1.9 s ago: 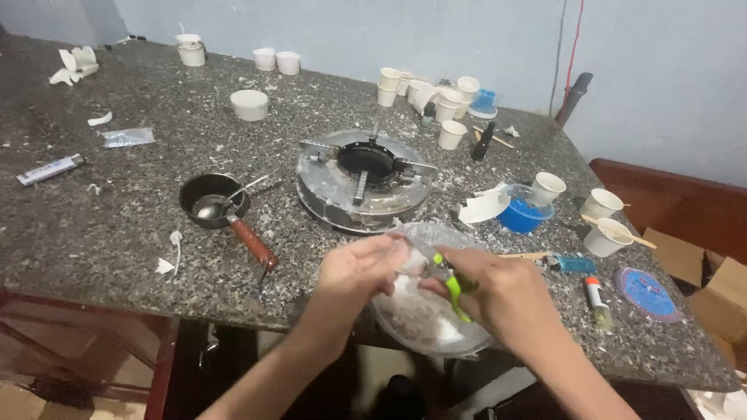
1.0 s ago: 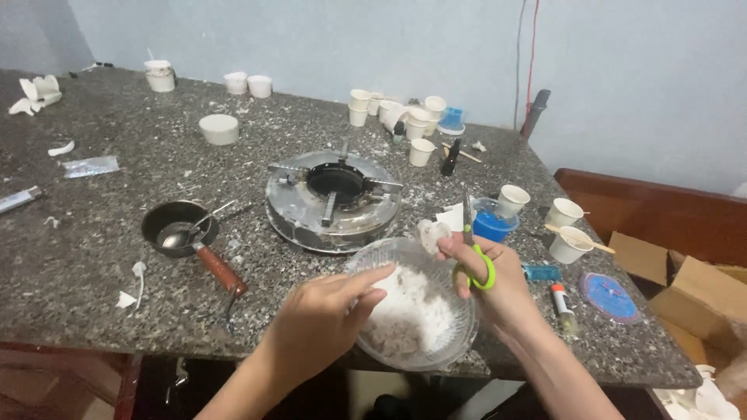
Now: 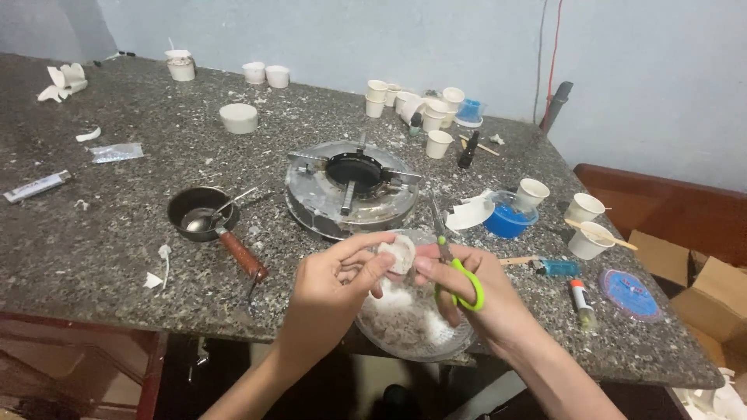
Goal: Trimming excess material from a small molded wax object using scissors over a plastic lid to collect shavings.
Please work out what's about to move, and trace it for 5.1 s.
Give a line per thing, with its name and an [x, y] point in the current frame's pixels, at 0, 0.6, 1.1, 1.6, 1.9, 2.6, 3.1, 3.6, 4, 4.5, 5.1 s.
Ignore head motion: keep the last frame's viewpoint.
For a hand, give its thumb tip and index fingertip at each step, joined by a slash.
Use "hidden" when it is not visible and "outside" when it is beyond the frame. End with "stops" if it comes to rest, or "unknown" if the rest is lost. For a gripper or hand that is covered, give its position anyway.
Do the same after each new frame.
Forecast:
green-handled scissors: [448, 258] [444, 262] [424, 280] [438, 276] [425, 281] [438, 278] [442, 263] [435, 283] [434, 281] [450, 280] [453, 272]
small white molded wax piece: [397, 254] [387, 244] [385, 241] [386, 239] [386, 241] [384, 236] [400, 253] [385, 240] stops
left hand: [391, 259]/[398, 242] [387, 254]/[397, 247] [380, 249]/[392, 263] [378, 242]/[393, 246] [374, 251]/[388, 248] [373, 238]/[392, 244] [391, 251]/[383, 270] [380, 247]/[401, 223] [376, 245]/[394, 229] [375, 259]/[394, 228] [374, 240]/[394, 225]
right hand: [415, 263]/[405, 265] [417, 275]/[419, 260] [402, 292]/[408, 249] [413, 294]/[418, 250] [397, 309]/[412, 262] [413, 292]/[422, 251] [414, 283]/[417, 240] [407, 306]/[422, 270] [409, 306]/[423, 266] [416, 305]/[438, 272] [428, 294]/[443, 288]

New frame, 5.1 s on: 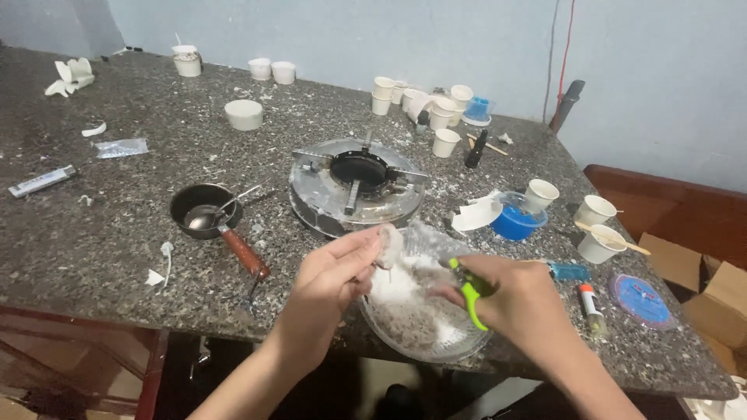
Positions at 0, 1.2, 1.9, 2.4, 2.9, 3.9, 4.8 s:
green-handled scissors: [460, 276] [461, 271] [473, 255] [473, 258] [481, 254] [463, 267] [458, 275]
small white molded wax piece: [389, 246] [416, 271] [431, 265] [427, 264] [450, 250] [422, 278] [399, 254]
left hand: [379, 244]/[400, 228] [405, 270]/[401, 253] [381, 259]/[394, 256] [417, 284]/[411, 260] [389, 261]/[398, 256] [410, 278]/[420, 261] [394, 260]/[401, 224]
right hand: [434, 299]/[449, 292] [424, 288]/[428, 285] [441, 267]/[468, 307] [437, 270]/[445, 288] [465, 257]/[465, 269] [431, 280]/[453, 302] [425, 288]/[432, 282]

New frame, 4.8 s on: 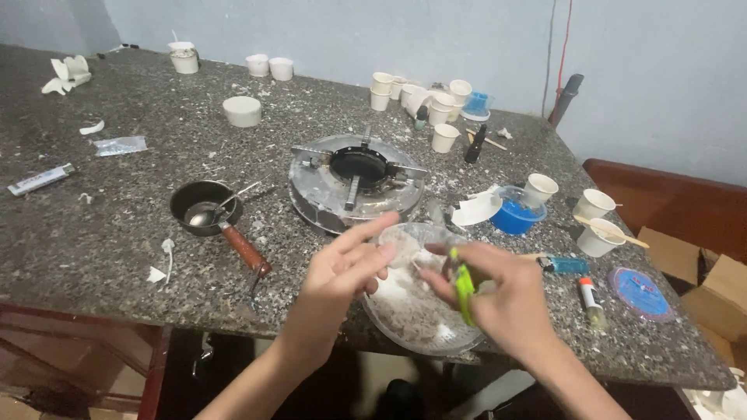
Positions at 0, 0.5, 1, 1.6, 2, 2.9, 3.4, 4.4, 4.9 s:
green-handled scissors: [456, 266] [436, 278] [429, 280] [485, 245] [458, 257] [453, 256] [467, 246] stops
small white molded wax piece: [398, 246] [386, 244] [386, 245] [382, 236] [404, 255] [415, 257] [431, 241] [417, 255] [418, 253]
left hand: [393, 251]/[400, 216] [386, 266]/[389, 225] [375, 243]/[390, 225] [382, 241]/[385, 202] [403, 269]/[404, 234] [410, 269]/[408, 248] [374, 250]/[390, 257] [414, 285]/[407, 234] [411, 284]/[407, 237]
right hand: [424, 279]/[431, 274] [427, 279]/[423, 245] [410, 299]/[418, 253] [445, 253]/[446, 229] [422, 275]/[416, 254] [421, 276]/[418, 270] [433, 249]/[453, 278] [429, 267]/[423, 251] [428, 269]/[426, 243]

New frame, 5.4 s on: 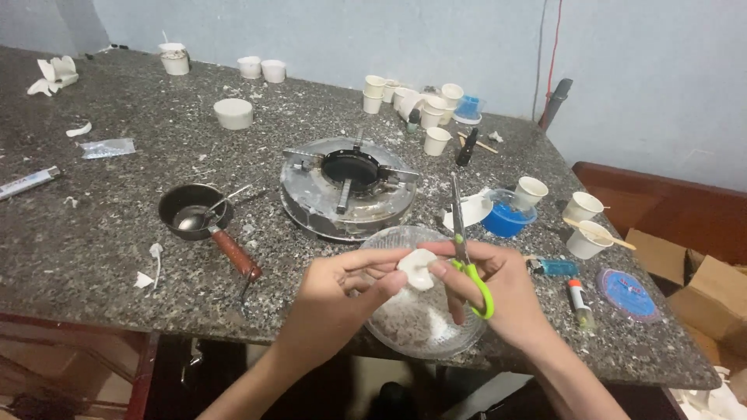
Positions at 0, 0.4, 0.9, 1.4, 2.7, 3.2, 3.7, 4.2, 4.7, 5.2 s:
green-handled scissors: [462, 253] [462, 249] [452, 277] [439, 283] [444, 273] [436, 282] [435, 283] [433, 282] [450, 274] [455, 271]
small white molded wax piece: [417, 268] [418, 271] [382, 246] [376, 241] [381, 243] [376, 239] [369, 235] [372, 237] [377, 242] [377, 242]
left hand: [405, 279]/[409, 253] [413, 293]/[416, 235] [386, 269]/[386, 225] [381, 260]/[377, 215] [386, 264]/[379, 218] [382, 260]/[376, 215] [376, 256]/[366, 211] [378, 259]/[368, 214] [381, 264]/[373, 220] [383, 266]/[373, 221]
right hand: [434, 266]/[420, 250] [429, 265]/[419, 256] [424, 295]/[425, 271] [433, 297]/[434, 261] [434, 280]/[435, 256] [434, 293]/[431, 256] [430, 300]/[432, 269] [428, 295]/[426, 260] [443, 284]/[443, 268] [444, 279]/[458, 280]

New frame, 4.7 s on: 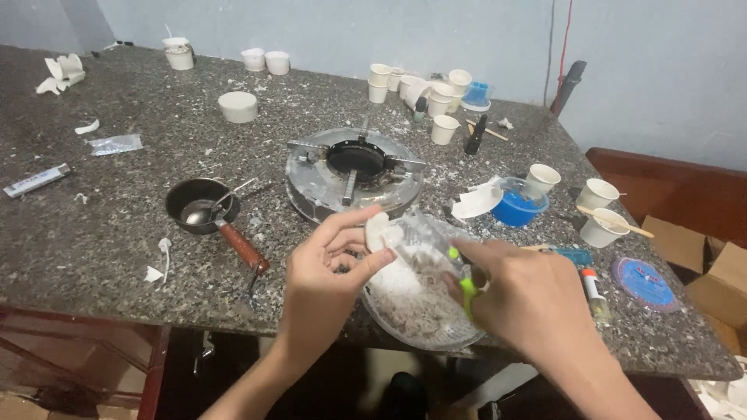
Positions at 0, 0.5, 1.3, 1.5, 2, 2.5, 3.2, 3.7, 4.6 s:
green-handled scissors: [459, 265] [463, 262] [466, 262] [467, 265] [458, 272] [457, 270] [456, 271] [455, 271] [457, 237]
small white molded wax piece: [383, 233] [383, 234] [378, 231] [382, 234] [394, 245] [397, 249] [395, 247] [397, 247] [413, 249]
left hand: [387, 256]/[379, 212] [389, 258]/[378, 213] [386, 253]/[373, 209] [385, 254]/[379, 211] [403, 266]/[392, 219] [401, 267]/[397, 224] [396, 263]/[397, 224] [399, 265]/[396, 221] [397, 255]/[410, 224]
right hand: [451, 275]/[452, 259] [453, 271]/[467, 272] [445, 269]/[465, 271] [445, 267]/[458, 244] [451, 282]/[452, 247] [458, 276]/[451, 248] [445, 278]/[449, 244] [447, 282]/[448, 248] [423, 255]/[417, 253]

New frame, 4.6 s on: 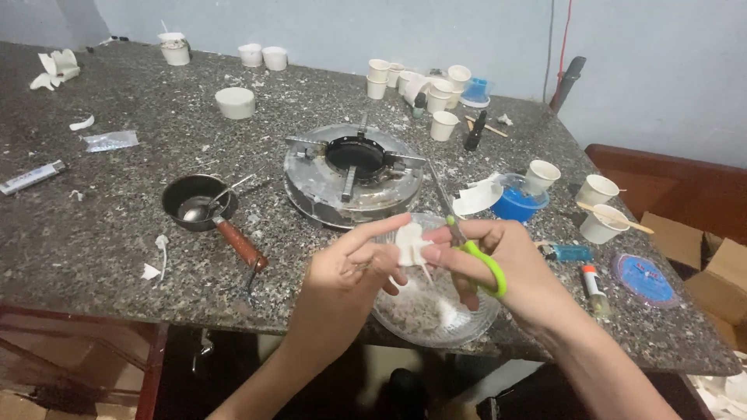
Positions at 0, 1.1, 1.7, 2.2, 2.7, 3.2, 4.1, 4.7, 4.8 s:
green-handled scissors: [456, 233] [435, 273] [446, 274] [450, 275] [463, 270] [456, 273] [454, 280] [448, 279] [445, 277]
small white molded wax piece: [412, 245] [377, 220] [381, 230] [382, 227] [377, 220] [373, 217] [372, 219] [379, 223] [380, 226]
left hand: [396, 251]/[409, 221] [383, 246]/[379, 196] [394, 254]/[383, 207] [391, 251]/[382, 203] [384, 247]/[379, 200] [383, 240]/[378, 196] [379, 242]/[373, 198] [385, 248]/[376, 200] [384, 251]/[377, 202]
right hand: [422, 251]/[416, 249] [411, 290]/[419, 260] [438, 296]/[435, 259] [441, 289]/[447, 275] [449, 281]/[464, 285] [448, 291]/[470, 291] [449, 301]/[459, 284] [442, 296]/[446, 263] [443, 293]/[443, 259]

